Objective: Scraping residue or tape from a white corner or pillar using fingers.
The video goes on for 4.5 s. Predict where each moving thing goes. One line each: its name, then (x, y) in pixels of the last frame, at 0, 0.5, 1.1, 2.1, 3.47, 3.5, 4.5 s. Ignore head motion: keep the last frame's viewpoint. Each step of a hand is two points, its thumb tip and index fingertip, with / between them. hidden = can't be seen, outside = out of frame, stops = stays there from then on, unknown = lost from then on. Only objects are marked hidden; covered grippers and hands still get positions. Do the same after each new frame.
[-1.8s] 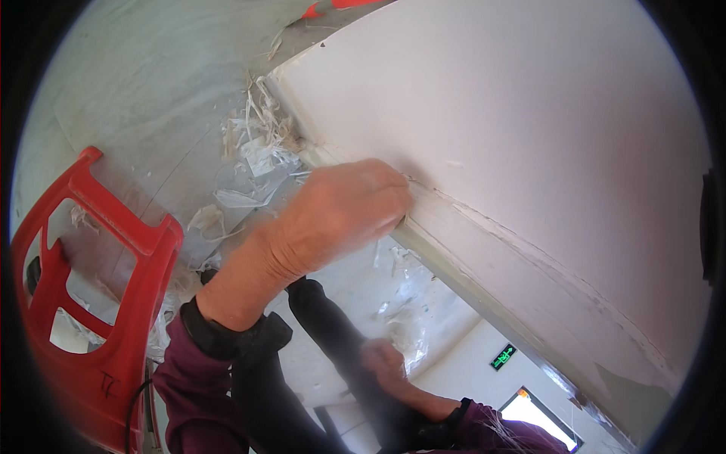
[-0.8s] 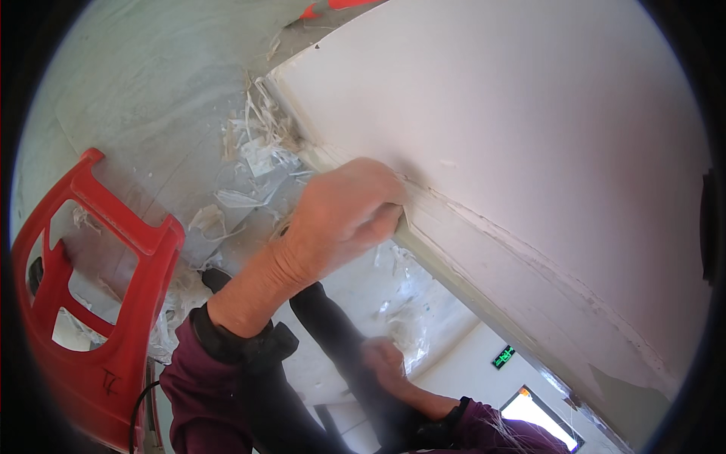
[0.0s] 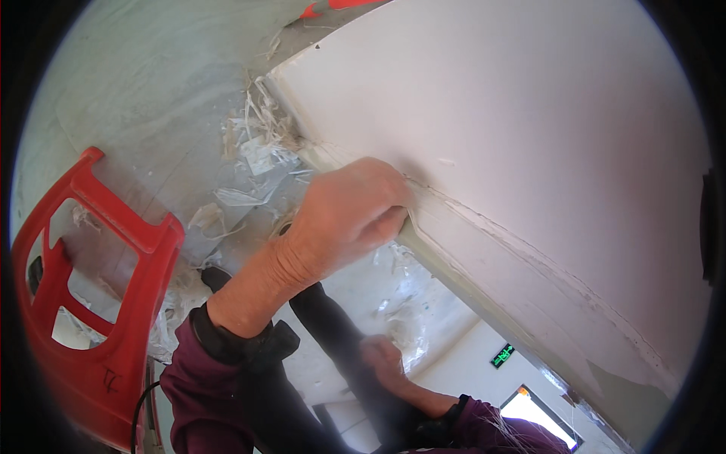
left hand: (383, 205)/(406, 200) (394, 218)/(408, 208) (387, 223)/(413, 210) (390, 227)/(422, 215) (398, 219)/(417, 203) (395, 218)/(414, 203) (403, 249)/(437, 232)

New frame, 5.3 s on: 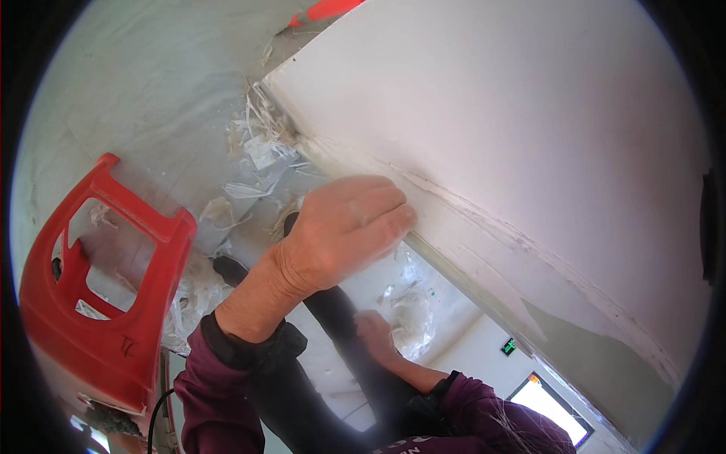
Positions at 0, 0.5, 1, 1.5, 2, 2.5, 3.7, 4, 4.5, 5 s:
small scraper blade: hidden hidden (413, 242) hidden hidden hidden (483, 285) (459, 273) (433, 260) (415, 251)
strip of white masking tape: (403, 214) (404, 219) (420, 242) hidden hidden hidden hidden hidden hidden hidden
left hand: (384, 216)/(405, 214) (372, 217)/(394, 213) (394, 237)/(410, 234) (363, 226)/(364, 246) (388, 232)/(399, 216) (402, 247)/(412, 236) (470, 254)/(478, 259) (364, 347)/(414, 389) (357, 216)/(351, 211) (403, 244)/(432, 229)
right hand: (359, 321)/(355, 317) (359, 320)/(355, 316) (359, 319)/(357, 315) (356, 318)/(354, 314) (350, 320)/(349, 316) (350, 323)/(346, 318) (346, 323)/(345, 321) (344, 323)/(343, 320) (344, 333)/(342, 328) (346, 329)/(346, 324)

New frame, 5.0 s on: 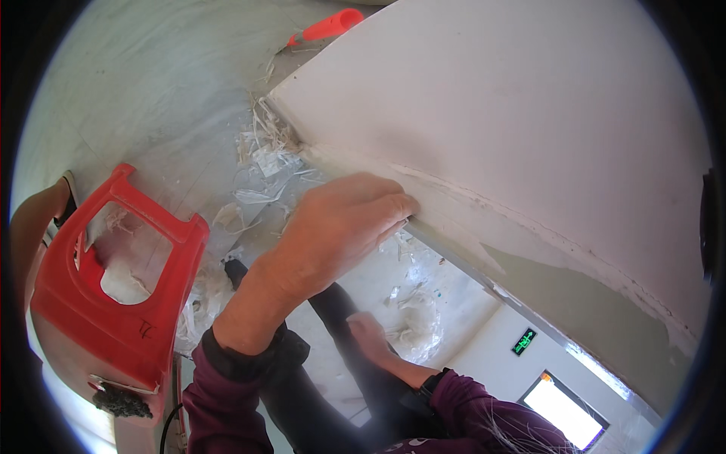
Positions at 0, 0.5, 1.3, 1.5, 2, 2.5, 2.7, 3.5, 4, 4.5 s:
small scraper blade: (399, 225) (403, 221) (409, 216) (410, 217) (412, 220) hidden hidden hidden (417, 220) (415, 221)
left hand: (390, 220)/(410, 204) (397, 223)/(399, 216) (394, 217)/(406, 205) (396, 215)/(400, 209) (391, 212)/(409, 208) (394, 220)/(409, 208) (396, 217)/(417, 209) (409, 222)/(423, 209) (402, 218)/(412, 208) (395, 215)/(419, 206)

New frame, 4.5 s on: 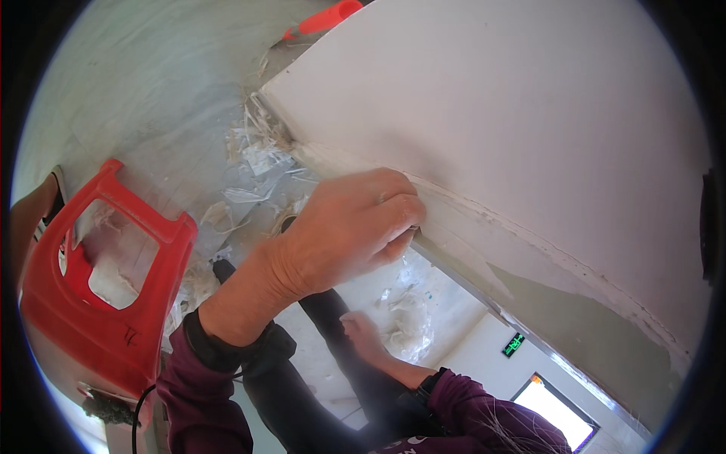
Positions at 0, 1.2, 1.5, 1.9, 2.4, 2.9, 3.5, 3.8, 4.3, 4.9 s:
small scraper blade: (414, 230) hidden hidden (412, 235) (417, 235) (421, 235) (426, 241) stops
left hand: (392, 223)/(419, 215) (399, 233)/(412, 222) (403, 231)/(424, 222) (402, 230)/(418, 221) (406, 231)/(427, 226) (401, 231)/(423, 219) (407, 229)/(429, 225) (406, 236)/(425, 226) (414, 249)/(430, 236) (410, 236)/(424, 228)

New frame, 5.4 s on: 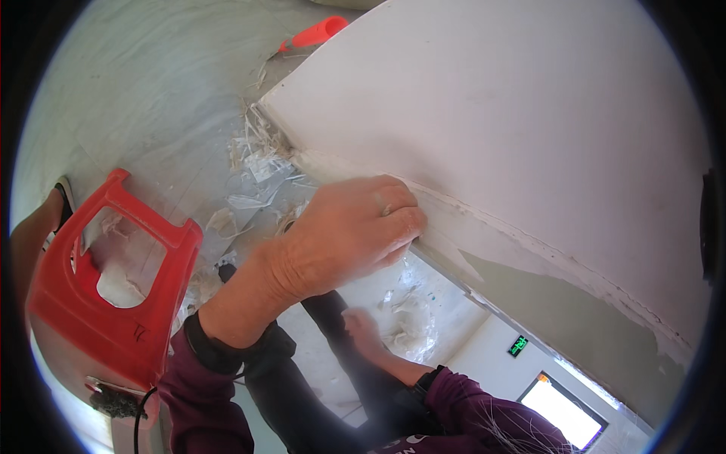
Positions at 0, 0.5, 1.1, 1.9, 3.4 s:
small scraper blade: (412, 237) (414, 238) (411, 228) hidden (410, 188)
left hand: (398, 232)/(416, 224) (391, 221)/(416, 219) (389, 219)/(402, 214) (405, 211)/(409, 188) (427, 203)/(425, 193)
right hand: (346, 318)/(343, 313) (347, 319)/(345, 315) (347, 328)/(344, 322) (261, 303)/(277, 276) (448, 199)/(404, 219)

